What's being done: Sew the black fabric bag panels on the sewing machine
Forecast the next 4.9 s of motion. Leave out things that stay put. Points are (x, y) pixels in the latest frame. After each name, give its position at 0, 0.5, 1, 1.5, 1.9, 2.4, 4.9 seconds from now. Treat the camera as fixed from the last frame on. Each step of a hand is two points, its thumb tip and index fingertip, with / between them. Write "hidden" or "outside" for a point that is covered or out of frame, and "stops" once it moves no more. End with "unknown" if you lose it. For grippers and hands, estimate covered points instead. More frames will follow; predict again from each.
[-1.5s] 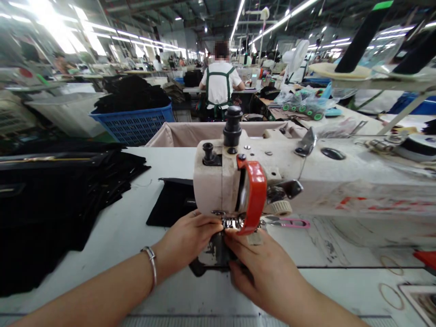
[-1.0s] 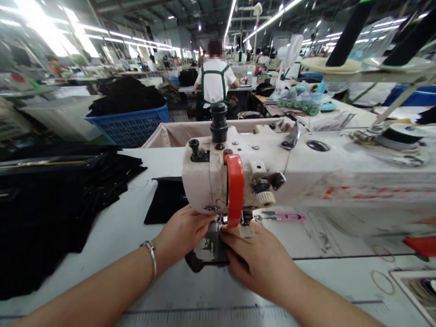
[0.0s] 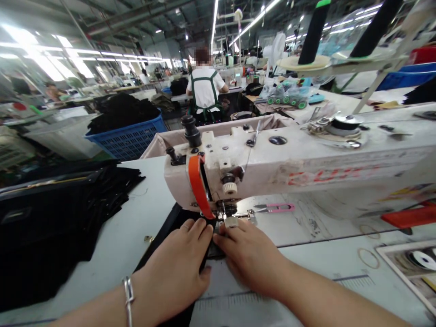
black zippered fabric bag panel: (174, 250) (178, 267) (195, 276) (198, 274) (189, 268) (190, 271) (192, 230)
left hand: (203, 256)/(212, 238) (189, 239)/(205, 235) (201, 242)/(217, 234) (210, 242)/(218, 234) (173, 253)/(166, 249) (142, 304)/(139, 265) (208, 266)/(220, 265)
right hand: (226, 252)/(213, 241) (229, 250)/(211, 233) (223, 253)/(217, 240) (227, 256)/(218, 243) (231, 257)/(218, 250) (218, 275)/(224, 278) (227, 275)/(219, 273)

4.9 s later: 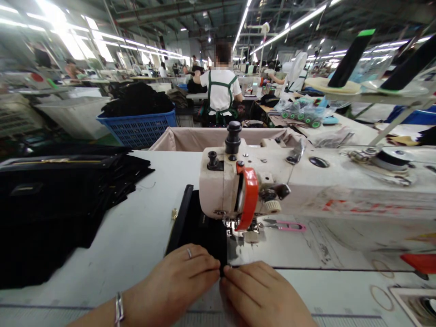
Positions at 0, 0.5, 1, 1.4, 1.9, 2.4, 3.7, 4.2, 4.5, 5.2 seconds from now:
black zippered fabric bag panel: (200, 234) (195, 210) (192, 195) (179, 211) (185, 263) (182, 252) (183, 216) (187, 199) (182, 215) (183, 209)
left hand: (215, 277)/(225, 277) (215, 242)/(221, 244) unknown
right hand: (234, 290)/(224, 285) (231, 267)/(221, 256) (231, 264)/(219, 256) (231, 264)/(220, 259) (239, 264)/(223, 260) (239, 271)/(224, 268) (243, 258)/(225, 240) (250, 236)/(250, 241) (240, 246)/(240, 249) (234, 239)/(226, 238)

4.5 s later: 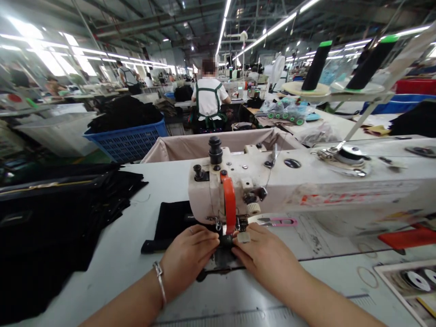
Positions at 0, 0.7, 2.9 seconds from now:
black zippered fabric bag panel: (179, 225) (179, 219) outside
left hand: (218, 247)/(223, 244) (219, 233)/(223, 238) unknown
right hand: (238, 248)/(237, 251) (231, 242)/(224, 242) (231, 276)/(212, 286)

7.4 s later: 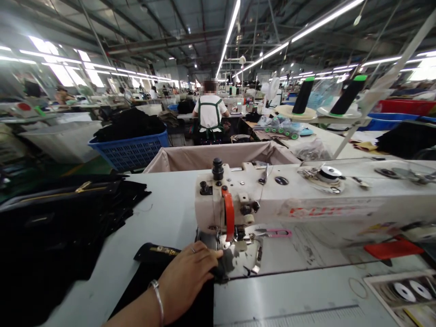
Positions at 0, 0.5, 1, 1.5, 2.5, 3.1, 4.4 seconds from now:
black zippered fabric bag panel: (167, 291) (169, 295) (182, 268) (190, 270) (184, 264) (183, 259) (180, 249)
left hand: (211, 274)/(224, 267) (202, 253)/(209, 252) unknown

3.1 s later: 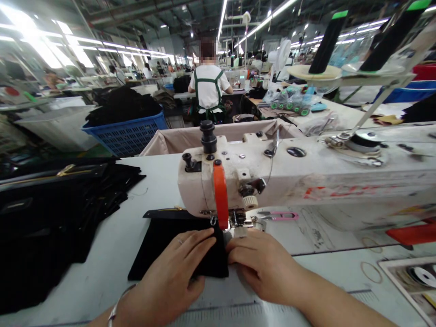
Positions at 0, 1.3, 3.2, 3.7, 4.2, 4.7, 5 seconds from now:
black zippered fabric bag panel: (178, 243) (176, 233) (175, 224) (175, 210) (174, 210) (202, 280) (200, 280)
left hand: (194, 263)/(216, 242) (210, 244)/(223, 237) (214, 242)/(221, 241) (212, 223)/(217, 224) (209, 218)/(217, 221) (207, 242)/(221, 237) (204, 255)/(217, 237)
right hand: (242, 262)/(230, 270) (236, 274)/(217, 265) (234, 258)/(218, 247) (231, 257)/(217, 243) (229, 254)/(219, 248) (236, 263)/(230, 266) (238, 266)/(230, 268)

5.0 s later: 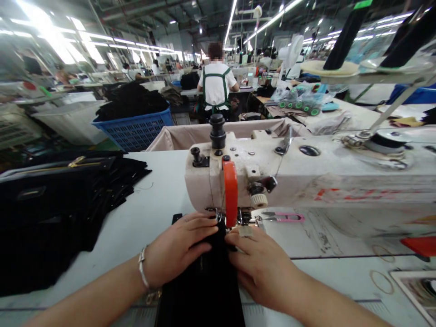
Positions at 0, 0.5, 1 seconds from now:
black zippered fabric bag panel: (202, 277) (181, 265) (166, 265)
right hand: (240, 266)/(231, 267) outside/(211, 271) (233, 248)/(204, 235)

